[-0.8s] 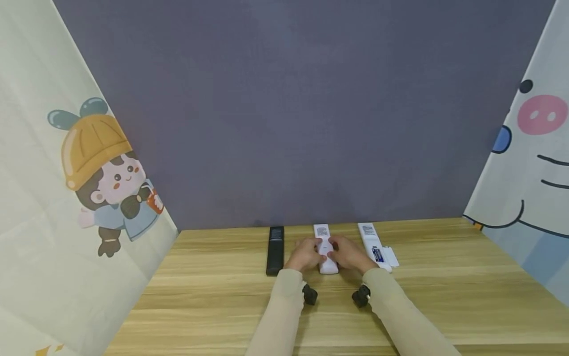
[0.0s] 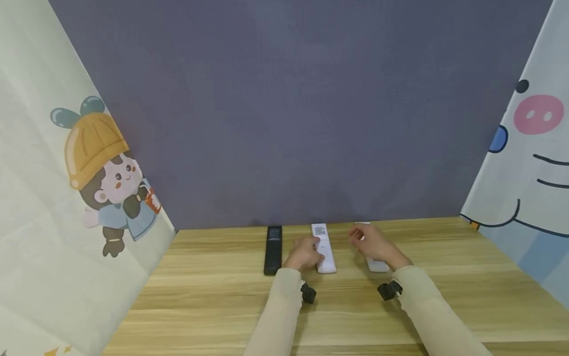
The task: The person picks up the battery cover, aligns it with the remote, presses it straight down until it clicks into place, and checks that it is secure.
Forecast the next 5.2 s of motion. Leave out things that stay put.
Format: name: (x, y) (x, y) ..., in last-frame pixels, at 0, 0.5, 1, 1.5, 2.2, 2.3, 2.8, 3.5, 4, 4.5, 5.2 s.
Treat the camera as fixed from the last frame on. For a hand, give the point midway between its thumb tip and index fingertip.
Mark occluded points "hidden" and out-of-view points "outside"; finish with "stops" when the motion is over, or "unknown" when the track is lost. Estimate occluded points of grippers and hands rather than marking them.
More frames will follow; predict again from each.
white battery cover: (388, 256) (388, 256) (388, 256) (391, 256) (393, 255) (393, 255) (397, 253) stops
left hand: (324, 250) (338, 237) (371, 251) (380, 252) (382, 252) (383, 253) (383, 254) (376, 246) (372, 245) stops
right hand: (352, 240) (390, 242) (388, 253) (392, 252) (397, 252) (398, 251) (400, 247) stops

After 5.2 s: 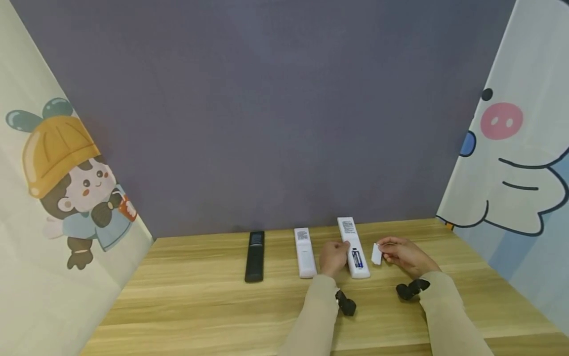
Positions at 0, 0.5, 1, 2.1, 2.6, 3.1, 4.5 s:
white battery cover: (377, 254) (373, 254) (370, 248) (359, 254) (358, 256) (357, 257) (354, 260)
right hand: (381, 249) (379, 248) (376, 241) (365, 245) (364, 247) (362, 248) (360, 251)

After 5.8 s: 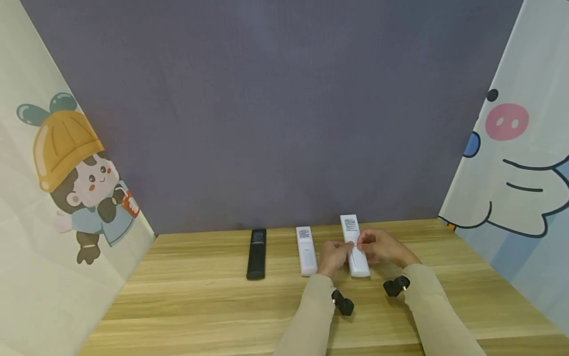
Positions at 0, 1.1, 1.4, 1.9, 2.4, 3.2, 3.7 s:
left hand: (356, 246) (355, 248) (355, 247) (356, 248) (359, 257) (363, 265) (363, 264)

